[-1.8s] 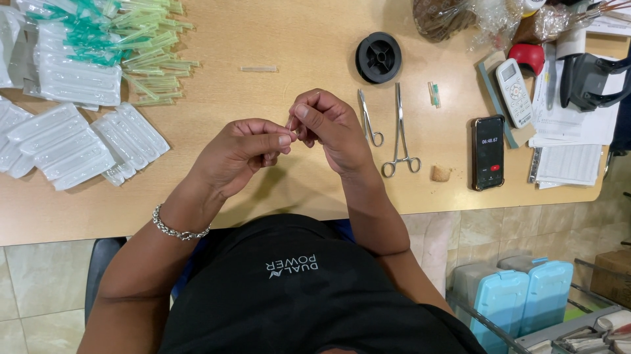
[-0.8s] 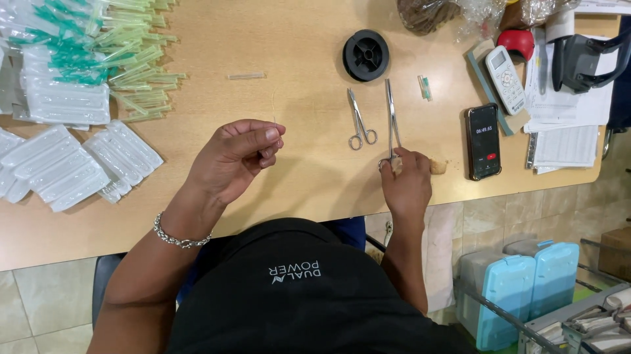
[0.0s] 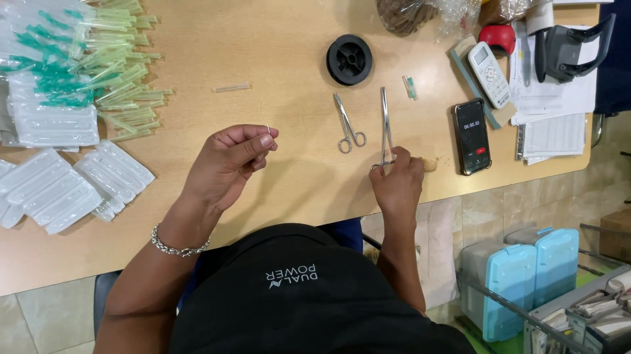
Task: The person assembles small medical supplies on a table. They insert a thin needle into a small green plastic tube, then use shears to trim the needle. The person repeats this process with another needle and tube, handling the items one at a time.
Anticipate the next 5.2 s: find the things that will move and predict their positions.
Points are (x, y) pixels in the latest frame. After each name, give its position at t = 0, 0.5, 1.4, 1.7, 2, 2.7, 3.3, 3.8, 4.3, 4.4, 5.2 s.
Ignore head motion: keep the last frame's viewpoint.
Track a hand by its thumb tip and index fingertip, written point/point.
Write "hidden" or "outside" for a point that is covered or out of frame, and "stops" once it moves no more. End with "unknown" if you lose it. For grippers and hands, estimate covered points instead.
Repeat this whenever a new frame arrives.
long steel forceps: (386, 136) (385, 135) (277, 143) (275, 147) (275, 150) (275, 149) (279, 154) (270, 153) (269, 150) stops
thin needle with small hub: (269, 131) (269, 129) (273, 125) (271, 130) (269, 132) (264, 129) (263, 129) (257, 124) (264, 128) (264, 129) (258, 128)
left hand: (270, 140)/(273, 133) (269, 131)/(271, 125) (270, 129)/(270, 124) (268, 137)/(268, 131) (265, 138)/(266, 130) (259, 137)/(263, 126) (257, 132)/(260, 128) (253, 126)/(256, 120) (258, 137)/(260, 125) (258, 138)/(260, 126) (251, 138)/(256, 125)
right hand: (379, 170)/(395, 152) (378, 172)/(396, 162) (342, 205)/(275, 200) (344, 204)/(278, 204) (342, 203)/(283, 205) (321, 200)/(300, 210) (339, 205)/(277, 211) (328, 204)/(270, 214) (339, 194)/(277, 212) (341, 195)/(277, 213) (319, 192)/(297, 210)

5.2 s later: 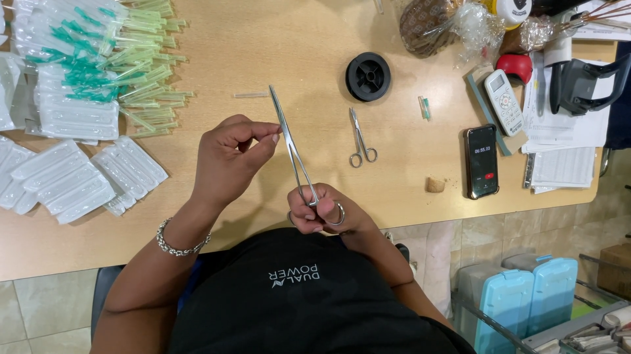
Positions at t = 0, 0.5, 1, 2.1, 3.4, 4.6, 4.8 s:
long steel forceps: (294, 153) (301, 164) (307, 183) (304, 189) (308, 196) (401, 144) (401, 144)
thin needle with small hub: (280, 133) (271, 129) (274, 141) (268, 160) (280, 165) (274, 156) (276, 165)
left hand: (273, 142)/(278, 129) (267, 137)/(269, 120) (273, 157)/(274, 143) (264, 169)/(268, 156) (274, 172)/(280, 158) (272, 166)/(274, 162) (273, 175)/(277, 170)
right hand: (335, 201)/(309, 217) (329, 232)/(308, 220) (319, 243)/(332, 225) (313, 240)/(332, 229) (311, 254)/(331, 230) (306, 169)/(302, 163) (280, 161)/(277, 158)

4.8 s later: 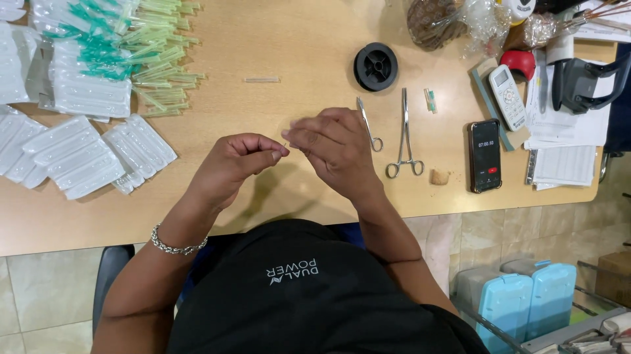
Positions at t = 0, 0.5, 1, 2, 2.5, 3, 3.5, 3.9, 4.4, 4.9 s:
thin needle with small hub: (286, 147) (287, 151) (289, 137) (300, 159) (298, 159) (295, 165) (293, 165) (290, 108) (290, 104) (282, 103)
left hand: (283, 156)/(286, 152) (284, 157)/(287, 156) (280, 141)/(286, 141) (291, 172)/(297, 156) (286, 168)/(293, 151) (286, 177)/(290, 161) (285, 169)/(291, 159) (287, 114)/(289, 106) (281, 106)/(283, 102) (279, 101)/(277, 95)
right hand: (291, 141)/(288, 138) (299, 135)/(291, 143) (297, 129)/(292, 130) (303, 145)/(299, 145) (307, 156)/(302, 153) (300, 165)/(300, 163) (300, 170)/(297, 168) (291, 102)/(294, 102) (295, 103)/(298, 102) (294, 107)/(291, 114)

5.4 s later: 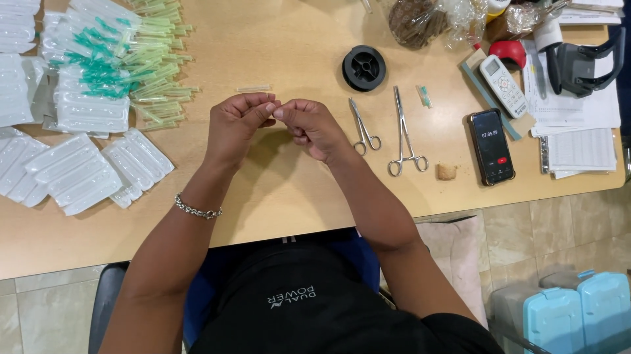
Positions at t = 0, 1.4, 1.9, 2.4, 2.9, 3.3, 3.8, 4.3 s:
thin needle with small hub: (273, 109) (278, 110) (278, 109) (270, 105) (272, 109) (280, 127) (277, 136) (277, 120)
left hand: (273, 106)/(270, 99) (272, 112)/(272, 108) (278, 114)/(279, 113) (270, 108)/(270, 105) (275, 115)/(270, 107) (285, 136)/(275, 119) (274, 146)/(269, 122) (274, 121)/(265, 107)
right hand: (276, 112)/(280, 116) (284, 106)/(286, 103) (284, 106)/(284, 108) (278, 112)/(272, 108) (298, 101)/(290, 92) (283, 131)/(273, 95) (277, 138)/(275, 133) (281, 117)/(281, 119)

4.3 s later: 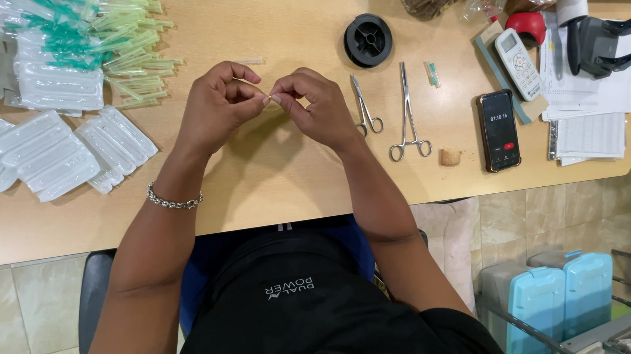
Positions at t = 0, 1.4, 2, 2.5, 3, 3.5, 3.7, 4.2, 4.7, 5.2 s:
thin needle with small hub: (270, 98) (267, 98) (264, 96) (264, 99) (278, 76) (276, 77) (275, 78) stops
clear plastic needle tube: (246, 61) (246, 61) (246, 61) (246, 61) (254, 65) (257, 76) (261, 78) (266, 80) stops
left hand: (268, 99)/(257, 83) (264, 96)/(253, 81) (263, 93)/(250, 81) (263, 99)/(250, 83) (252, 63)/(252, 61) (252, 79)/(264, 71) (257, 81)/(267, 74) (263, 84)/(271, 76) (265, 84)/(272, 78) (265, 85)/(268, 75)
right hand: (275, 96)/(275, 98) (268, 114)/(255, 83) (265, 106)/(258, 84) (271, 98)/(266, 95) (291, 77)/(288, 78) (290, 76)/(287, 79) (286, 79)/(283, 78) (285, 78)/(282, 78) (283, 79)/(280, 80) (280, 82)/(279, 77)

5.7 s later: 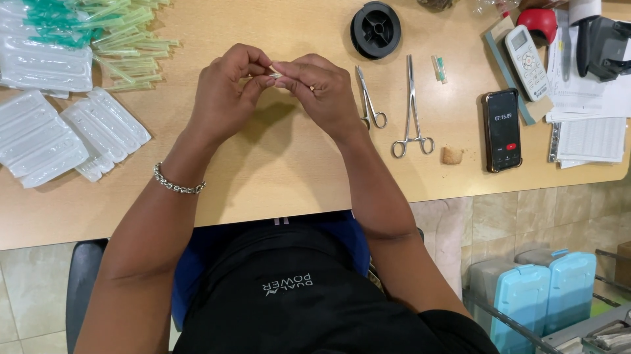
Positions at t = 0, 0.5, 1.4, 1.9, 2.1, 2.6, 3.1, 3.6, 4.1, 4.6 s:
thin needle with small hub: (275, 74) (279, 72) (281, 83) hidden hidden hidden hidden (281, 87) (281, 81) (274, 78)
clear plastic needle tube: (270, 75) (273, 76) (277, 84) (277, 88) (276, 88) (277, 88) (277, 86) (278, 88) (277, 84) (270, 81)
left hand: (270, 77)/(267, 67) (270, 78)/(285, 75) (280, 88)/(275, 96) (282, 92)/(277, 98) (281, 93)/(276, 100) (282, 93)/(282, 95) (281, 92)/(281, 92) (275, 90)/(288, 84) (279, 91)/(284, 79) (275, 89)/(275, 73)
right hand: (277, 83)/(274, 66) (290, 82)/(295, 40) (276, 101)/(273, 75) (280, 103)/(279, 73) (279, 102)/(276, 84) (281, 96)/(279, 87) (280, 95)/(280, 86) (285, 88)/(284, 77) (281, 82)/(289, 77) (275, 77)/(278, 70)

